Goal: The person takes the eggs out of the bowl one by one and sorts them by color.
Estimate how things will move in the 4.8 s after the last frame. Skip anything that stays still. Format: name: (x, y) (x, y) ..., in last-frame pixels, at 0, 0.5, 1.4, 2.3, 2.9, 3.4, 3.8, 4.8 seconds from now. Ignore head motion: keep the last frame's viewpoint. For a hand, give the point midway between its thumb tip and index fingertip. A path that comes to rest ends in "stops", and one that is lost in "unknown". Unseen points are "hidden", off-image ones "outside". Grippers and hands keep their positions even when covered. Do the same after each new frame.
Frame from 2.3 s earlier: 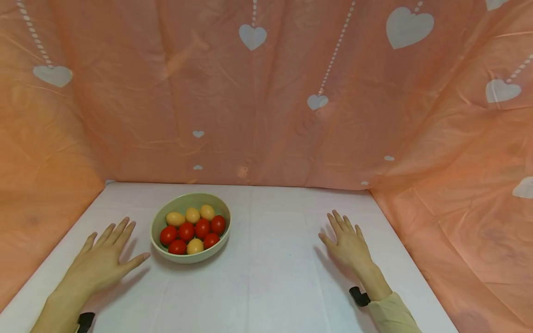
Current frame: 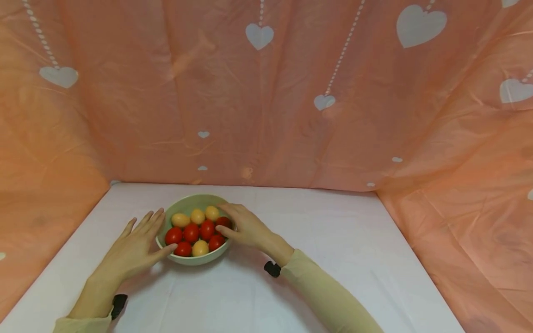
red egg: (207, 229) (207, 229) (207, 230) (206, 225) (214, 216) (231, 206) (247, 206) (266, 219)
right hand: (213, 217) (204, 224) (198, 232) (199, 227) (208, 216) (225, 206) (242, 205) (261, 219)

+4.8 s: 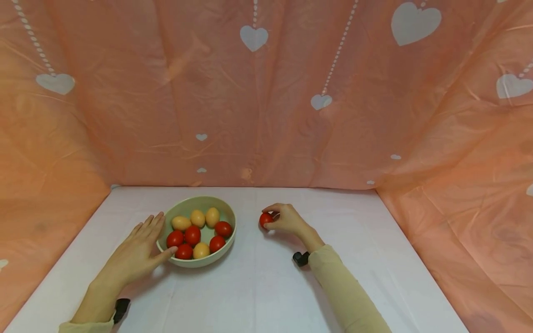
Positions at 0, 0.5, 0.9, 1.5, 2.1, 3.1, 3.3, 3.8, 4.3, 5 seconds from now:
right hand: (261, 220) (260, 220) (260, 220) (259, 218) (246, 212) (202, 225) (196, 228) (189, 232) (186, 234) (186, 235)

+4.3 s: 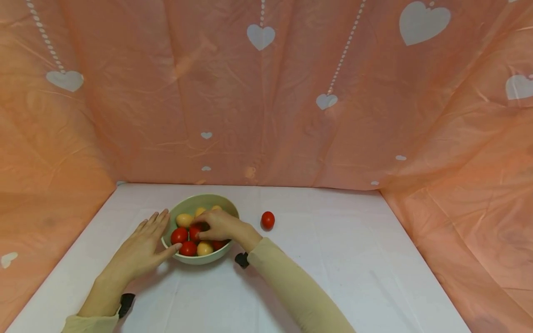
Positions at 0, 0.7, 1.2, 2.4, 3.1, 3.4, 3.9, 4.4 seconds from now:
red egg: (196, 232) (196, 233) (195, 229) (225, 211) (260, 207) (271, 206) (283, 209) (284, 218)
right hand: (191, 231) (190, 233) (190, 229) (221, 213) (258, 208) (268, 207) (280, 209) (280, 216)

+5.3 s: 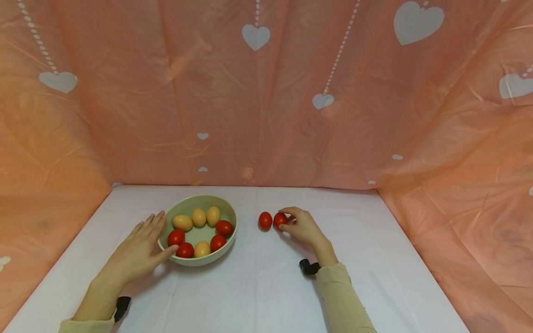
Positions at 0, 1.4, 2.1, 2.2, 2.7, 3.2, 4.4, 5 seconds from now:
right hand: (276, 220) (248, 212) (218, 221) (215, 224) (211, 232) (208, 240) (207, 245) (205, 240)

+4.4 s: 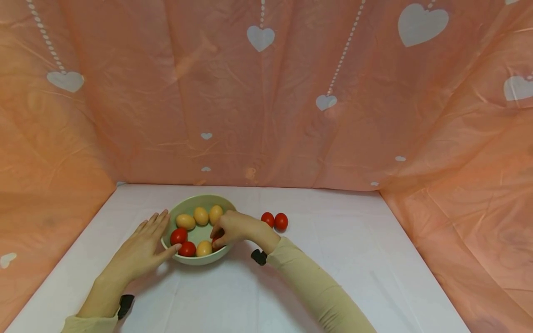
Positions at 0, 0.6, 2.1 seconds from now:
red egg: (218, 240) (216, 239) (245, 214)
right hand: (210, 244) (207, 240) (239, 215)

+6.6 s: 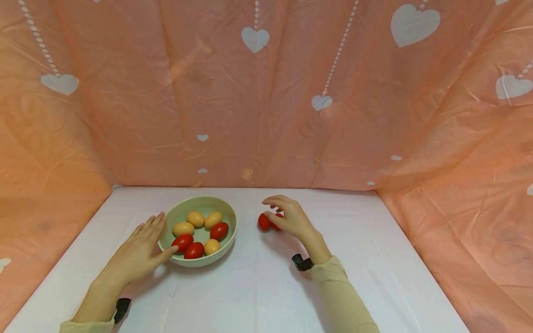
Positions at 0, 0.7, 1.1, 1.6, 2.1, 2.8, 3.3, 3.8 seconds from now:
right hand: (261, 209) (233, 212) (219, 217) (210, 226) (210, 231) (205, 236) (205, 234) (203, 229)

